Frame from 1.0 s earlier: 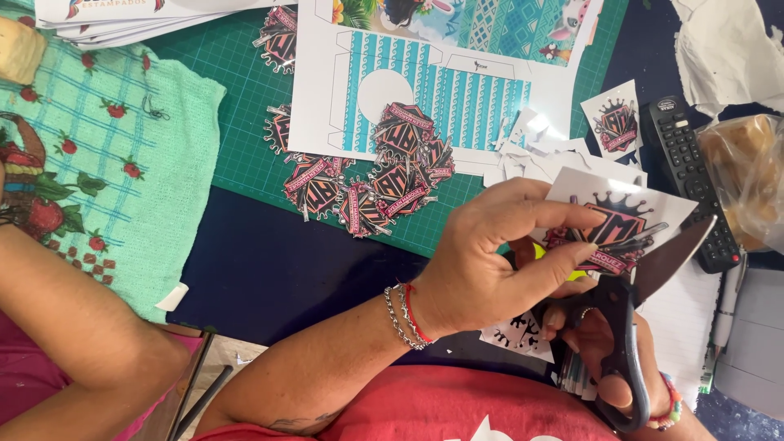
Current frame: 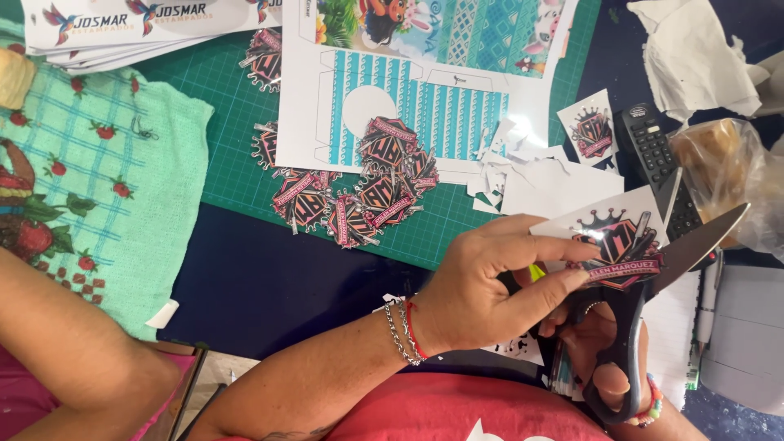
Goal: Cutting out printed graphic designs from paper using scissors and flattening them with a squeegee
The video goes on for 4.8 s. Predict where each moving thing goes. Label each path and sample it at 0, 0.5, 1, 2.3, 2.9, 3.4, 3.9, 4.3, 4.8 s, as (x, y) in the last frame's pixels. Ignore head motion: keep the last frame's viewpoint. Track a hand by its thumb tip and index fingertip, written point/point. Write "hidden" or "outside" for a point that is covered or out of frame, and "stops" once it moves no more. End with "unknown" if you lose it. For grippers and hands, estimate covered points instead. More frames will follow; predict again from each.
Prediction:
black-handled scissors: (632, 298) (635, 297) (638, 296) (583, 297) (587, 295) (618, 295) (613, 292) (596, 294) (589, 296)
white paper with pink crowned logo: (608, 241) (641, 249) (624, 240) (569, 211) (575, 222) (587, 237) (591, 229) (583, 214) (581, 207)
left hand: (577, 278)/(593, 253) (601, 343)/(631, 272) (598, 322)/(610, 257) (545, 231)/(559, 201) (556, 247)/(564, 222) (575, 273)/(582, 251) (562, 250)/(570, 244) (562, 251)/(558, 213) (552, 238)/(555, 207)

